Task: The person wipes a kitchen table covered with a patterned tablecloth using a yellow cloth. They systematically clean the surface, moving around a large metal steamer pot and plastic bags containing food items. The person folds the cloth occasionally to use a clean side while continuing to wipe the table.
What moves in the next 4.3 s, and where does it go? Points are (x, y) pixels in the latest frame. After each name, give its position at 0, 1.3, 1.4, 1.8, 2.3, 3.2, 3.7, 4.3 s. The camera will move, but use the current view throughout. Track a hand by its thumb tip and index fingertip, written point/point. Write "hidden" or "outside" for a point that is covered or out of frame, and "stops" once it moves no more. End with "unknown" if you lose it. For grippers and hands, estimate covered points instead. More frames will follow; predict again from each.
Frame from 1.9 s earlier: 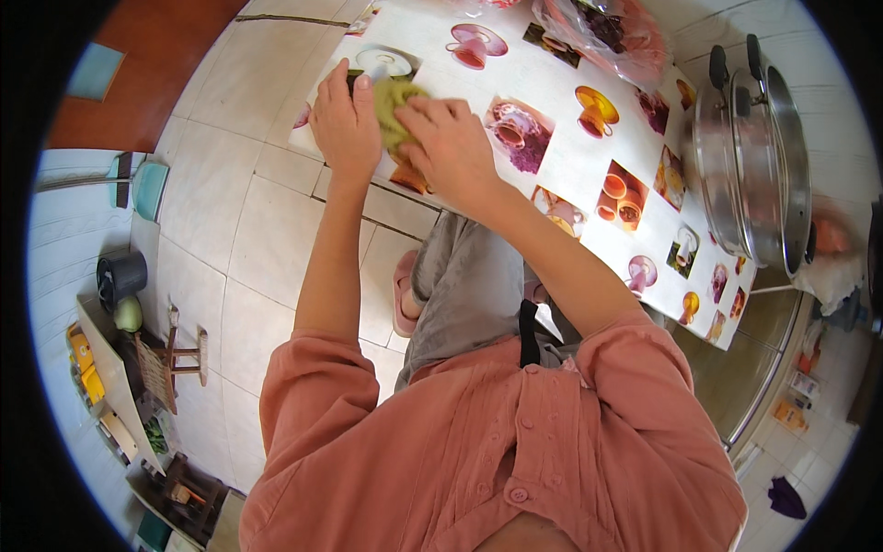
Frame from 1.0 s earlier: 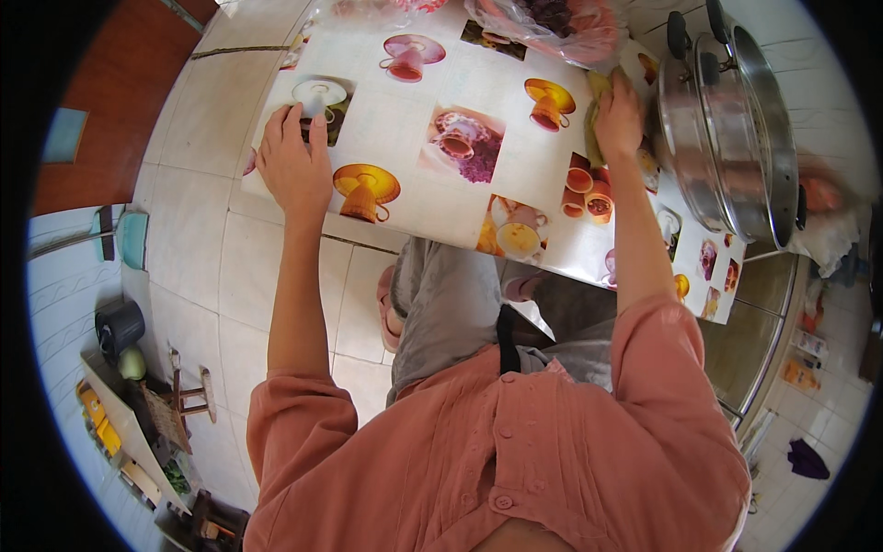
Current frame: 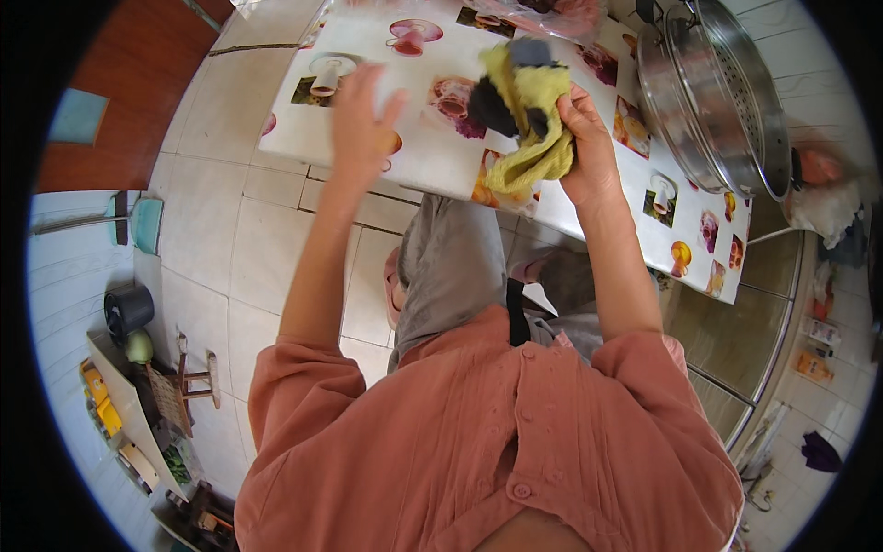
yellow and gray cleaning cloth: (526, 115) (484, 142) (486, 142) (528, 40) (509, 128) (411, 83) (309, 93) (514, 147)
left hand: (406, 95)/(383, 65) (449, 155)/(443, 151) (446, 151)/(441, 150) outside (400, 102)/(395, 102) (449, 96)/(460, 70) (332, 101)/(329, 74) (557, 174)/(565, 147)
right hand: (559, 97)/(550, 84) (519, 153)/(522, 153) (529, 143)/(532, 144) (682, 38)/(683, 31) (617, 114)/(612, 106) (607, 194)/(622, 172) (608, 192)/(622, 171) (608, 187)/(620, 168)

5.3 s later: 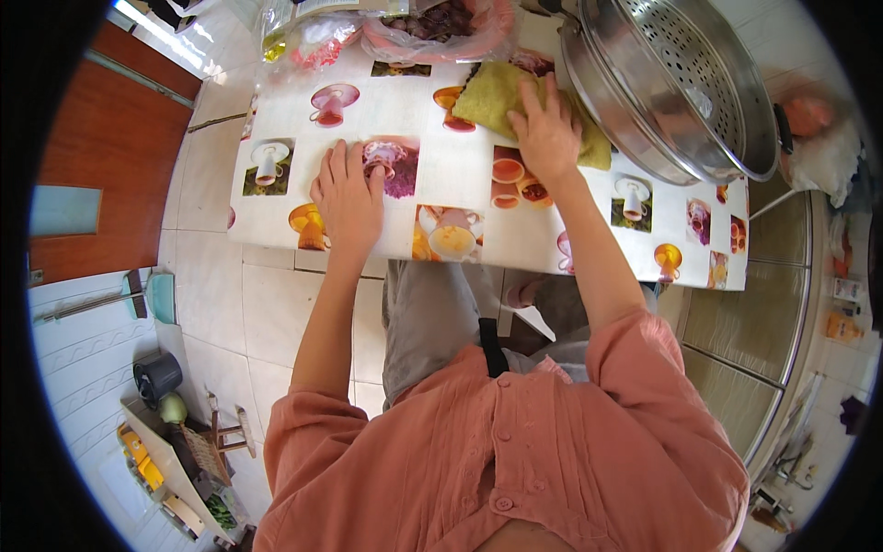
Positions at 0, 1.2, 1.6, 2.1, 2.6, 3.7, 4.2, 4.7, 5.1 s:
yellow and gray cleaning cloth: (527, 113) (572, 145) (664, 219) (489, 137) (656, 216) (645, 267) (580, 254) (701, 251) (654, 227)
left hand: (378, 171)/(357, 145) (378, 169)/(355, 144) (382, 168)/(360, 142) (381, 161)/(364, 137) (369, 164)/(357, 140) (362, 162)/(351, 137) (360, 160)/(349, 136) (358, 162)/(347, 139) (362, 156)/(354, 131)
right hand: (513, 113)/(521, 81) (563, 154)/(563, 131) (659, 210)/(664, 194) (453, 138)/(456, 123) (651, 211)/(658, 196) (646, 281)/(637, 254) (567, 268)/(566, 236) (706, 246)/(713, 235) (645, 226)/(644, 203)

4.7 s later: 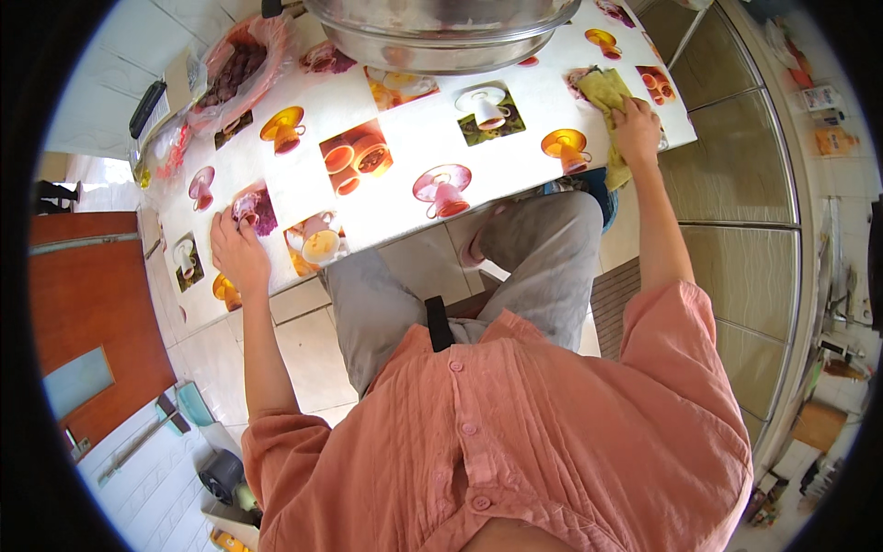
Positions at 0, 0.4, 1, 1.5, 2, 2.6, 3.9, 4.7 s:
yellow and gray cleaning cloth: (618, 119) (533, 122) (579, 72) (580, 39) (621, 26) (660, 90) (671, 135) (663, 144)
left hand: (243, 221)/(228, 209) (247, 214)/(233, 198) (379, 156)/(359, 126) (378, 159)/(359, 128) (377, 164)/(356, 136) (377, 159)/(360, 127) (376, 151)/(361, 122) (381, 150)/(362, 121)
right hand: (621, 111)/(623, 96) (523, 125)/(506, 104) (557, 59)/(554, 41) (555, 30)/(546, 17) (613, 18)/(615, 8) (659, 78)/(664, 68) (680, 131)/(690, 127) (670, 135)/(680, 137)

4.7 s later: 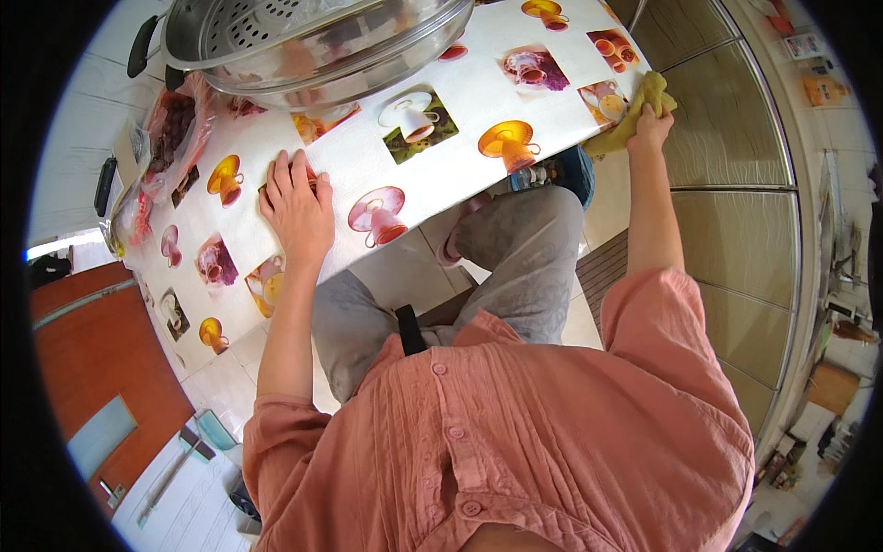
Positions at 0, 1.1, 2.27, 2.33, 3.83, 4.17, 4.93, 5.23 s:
yellow and gray cleaning cloth: (636, 113) (481, 182) (365, 210) (366, 209) (252, 292) (256, 289) (211, 333) (187, 309)
left hand: (322, 178)/(299, 153) (328, 169)/(305, 147) (324, 166)/(317, 154) (329, 167)/(323, 157) (282, 309)/(257, 281) (287, 308)/(259, 280) (214, 343)/(194, 324) (181, 299)/(165, 292)
right hand: (642, 102)/(655, 103) (478, 179)/(502, 171) (376, 253)/(346, 192) (378, 250)/(361, 180) (489, 128)/(493, 125) (447, 121)/(453, 119) stops

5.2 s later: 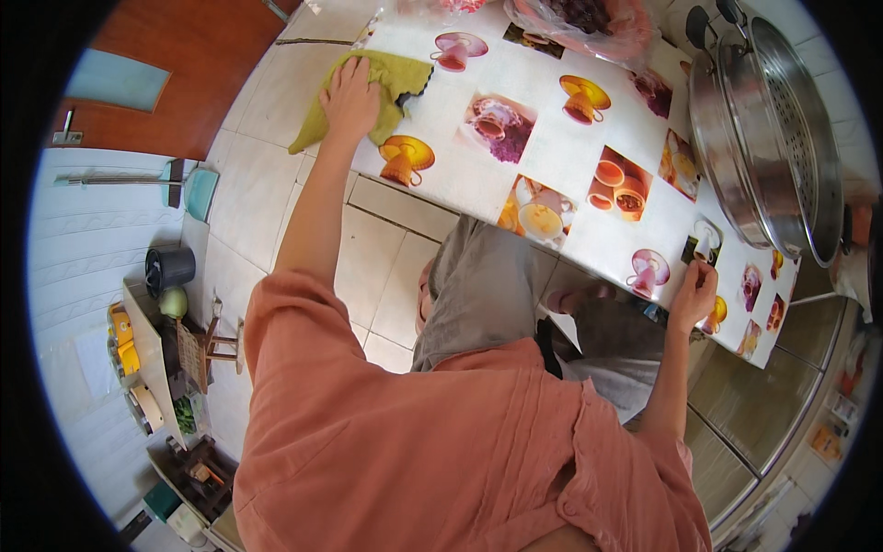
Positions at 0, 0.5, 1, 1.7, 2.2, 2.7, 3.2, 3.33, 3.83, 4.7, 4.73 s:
yellow and gray cleaning cloth: (359, 97) (388, 42) (336, 126) (408, 54) (485, 117) (487, 115) (487, 115) (483, 115) (451, 50) (612, 94) (612, 95)
left hand: (373, 85)/(362, 61) (383, 33)/(373, 17) (332, 133)/(322, 106) (439, 43)/(439, 22) (518, 142)/(526, 111) (434, 43)/(428, 18) (459, 70)/(454, 48) (500, 135)/(493, 93) (498, 56)/(485, 31) (644, 129)/(650, 99) (643, 137)/(650, 107)

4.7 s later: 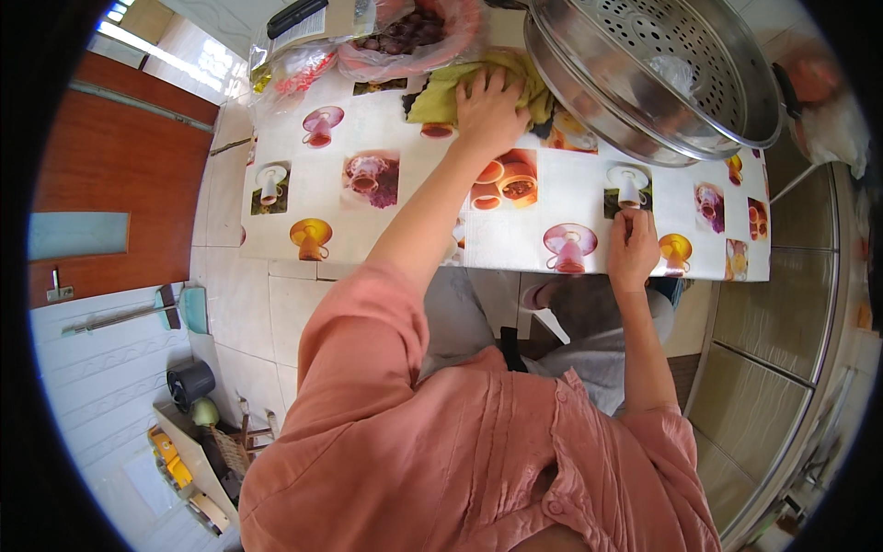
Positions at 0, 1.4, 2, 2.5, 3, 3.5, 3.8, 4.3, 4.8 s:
yellow and gray cleaning cloth: (481, 88) (520, 197) (535, 219) (692, 231) (716, 207) (735, 162) (749, 193) (736, 255) (744, 255)
left hand: (525, 113)/(522, 80) (534, 217)/(527, 190) (399, 179)/(396, 163) (406, 179)/(395, 161) (501, 172)/(494, 141) (499, 177)/(494, 144) (503, 176)/(496, 143) (503, 168)/(495, 138) (501, 164)/(494, 135)
right hand: (622, 214)/(625, 215) (628, 208)/(630, 201) (537, 250)/(531, 226) (664, 242)/(675, 226) (704, 209)/(713, 194) (729, 152)/(737, 144) (750, 191)/(759, 189) (722, 259)/(735, 255) (742, 260)/(757, 264)

